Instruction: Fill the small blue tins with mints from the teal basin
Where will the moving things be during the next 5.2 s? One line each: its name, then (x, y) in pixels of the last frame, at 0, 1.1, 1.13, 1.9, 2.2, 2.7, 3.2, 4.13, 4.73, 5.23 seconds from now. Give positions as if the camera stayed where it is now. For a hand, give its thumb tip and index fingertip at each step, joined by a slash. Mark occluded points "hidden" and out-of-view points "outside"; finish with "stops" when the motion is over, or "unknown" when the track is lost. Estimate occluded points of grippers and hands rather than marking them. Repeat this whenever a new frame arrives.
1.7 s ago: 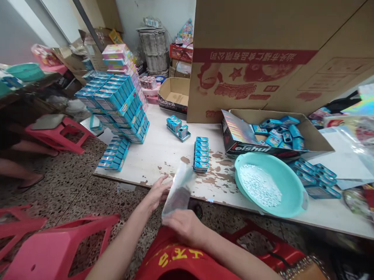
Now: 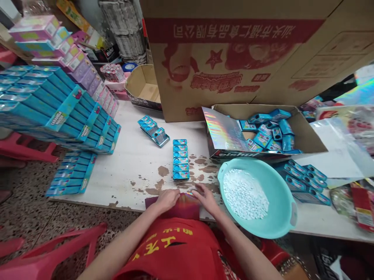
holographic sticker sheet: (178, 208) (177, 202) (177, 202) (169, 204) (169, 204) (169, 204) (174, 203) (173, 206) (173, 206) (174, 203)
left hand: (178, 194)/(177, 197) (192, 191)/(194, 194) (194, 192)/(196, 193) (172, 176)/(171, 174) (171, 175)/(172, 174) (173, 184)/(173, 187) (187, 194)/(186, 199) (171, 167)/(173, 165) (170, 178)/(170, 180) (183, 194)/(183, 198)
right hand: (193, 188)/(193, 184) (200, 201)/(200, 205) (202, 201)/(202, 204) (181, 174)/(183, 176) (182, 173)/(187, 174) (193, 175)/(194, 175) (195, 204)/(191, 201) (181, 166)/(183, 168) (193, 169)/(195, 169) (191, 202)/(187, 198)

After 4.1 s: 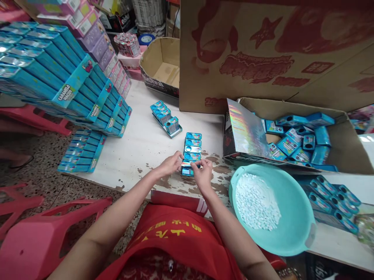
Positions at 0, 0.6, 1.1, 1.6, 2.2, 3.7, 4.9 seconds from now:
left hand: (182, 162)/(184, 159) (178, 172)/(178, 174) (191, 190)/(190, 194) (190, 189)/(190, 194) (190, 187)/(190, 192) (190, 160)/(187, 164) (186, 187)/(187, 191)
right hand: (192, 162)/(194, 165) (206, 168)/(208, 168) (198, 201)/(194, 195) (196, 201)/(194, 198) (196, 202)/(196, 203) (199, 153)/(202, 154) (192, 199)/(188, 193)

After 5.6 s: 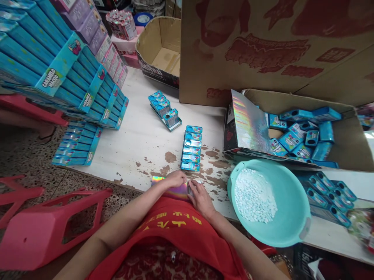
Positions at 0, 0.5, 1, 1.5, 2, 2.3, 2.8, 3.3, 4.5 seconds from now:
small holographic sticker: hidden hidden hidden hidden hidden hidden (196, 186) (189, 150) hidden
left hand: (183, 181)/(183, 185) (183, 181)/(183, 185) (183, 181)/(184, 185) (183, 180)/(184, 185) (183, 180)/(184, 184) (183, 180)/(184, 184) (192, 174)/(194, 178) (185, 152)/(185, 149) (182, 180)/(180, 186)
right hand: (190, 194)/(188, 181) (189, 195)/(188, 181) (189, 194)/(188, 181) (188, 193)/(188, 180) (187, 193)/(188, 180) (189, 193)/(188, 185) (202, 187)/(205, 192) (195, 151)/(197, 155) (189, 189)/(187, 180)

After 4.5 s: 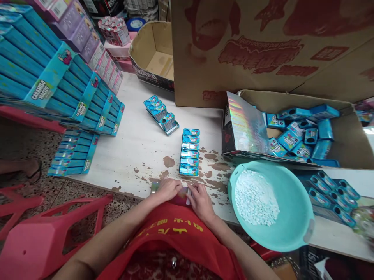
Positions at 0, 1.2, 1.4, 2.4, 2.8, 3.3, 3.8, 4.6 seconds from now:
small holographic sticker: hidden hidden (191, 185) (188, 139) (191, 139) hidden hidden hidden
small holographic sticker: hidden hidden hidden hidden hidden hidden (184, 186) (187, 132)
left hand: (182, 186)/(180, 192) (182, 180)/(184, 185) (191, 188)/(193, 186) (180, 141)/(182, 141) (179, 182)/(178, 181) (176, 181)/(175, 188) (181, 179)/(185, 178) (181, 131)/(183, 130)
right hand: (189, 194)/(187, 186) (192, 192)/(195, 196) (195, 184)/(199, 188) (193, 139)/(199, 137) (199, 162)/(198, 159) (184, 198)/(178, 190) (188, 186)/(191, 191) (192, 131)/(195, 132)

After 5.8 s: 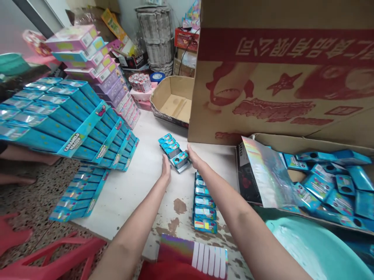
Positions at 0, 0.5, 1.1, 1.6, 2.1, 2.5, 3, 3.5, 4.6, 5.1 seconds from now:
holographic sticker sheet: (193, 256) (193, 256) (193, 256) (190, 252) (191, 253) (194, 270) (194, 270) (194, 270) (188, 253) (194, 273)
partly filled tray of blue tins: (175, 153) (176, 154) (215, 198) stops
small holographic sticker: hidden hidden hidden hidden hidden (200, 267) (211, 192) (212, 191) (215, 198) (215, 198)
left hand: (164, 152)/(171, 150) (171, 161)/(172, 155) (193, 214)/(192, 199) (185, 237)/(184, 245) (185, 237)/(185, 244) (199, 263)/(201, 258) (201, 193)/(203, 190) (204, 201)/(197, 184) (179, 235)/(180, 238) (197, 237)/(197, 243)

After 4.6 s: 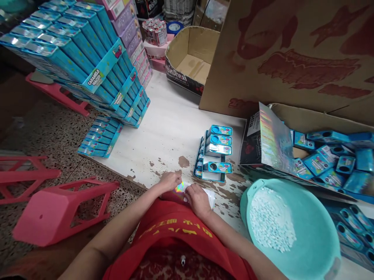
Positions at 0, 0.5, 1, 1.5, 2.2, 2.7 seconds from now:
holographic sticker sheet: (186, 192) (192, 198) (192, 198) (192, 198) (185, 192) (184, 198)
small holographic sticker: hidden (204, 174) (218, 136) (220, 139) stops
left hand: (180, 180)/(180, 184) (198, 174)/(197, 179) (208, 134)/(208, 133) (196, 164)/(195, 155) (176, 180)/(176, 184) (185, 178)/(190, 176)
right hand: (187, 194)/(185, 194) (209, 174)/(210, 179) (221, 137)/(226, 137) (233, 145)/(238, 140) (182, 195)/(178, 188) (193, 184)/(194, 189)

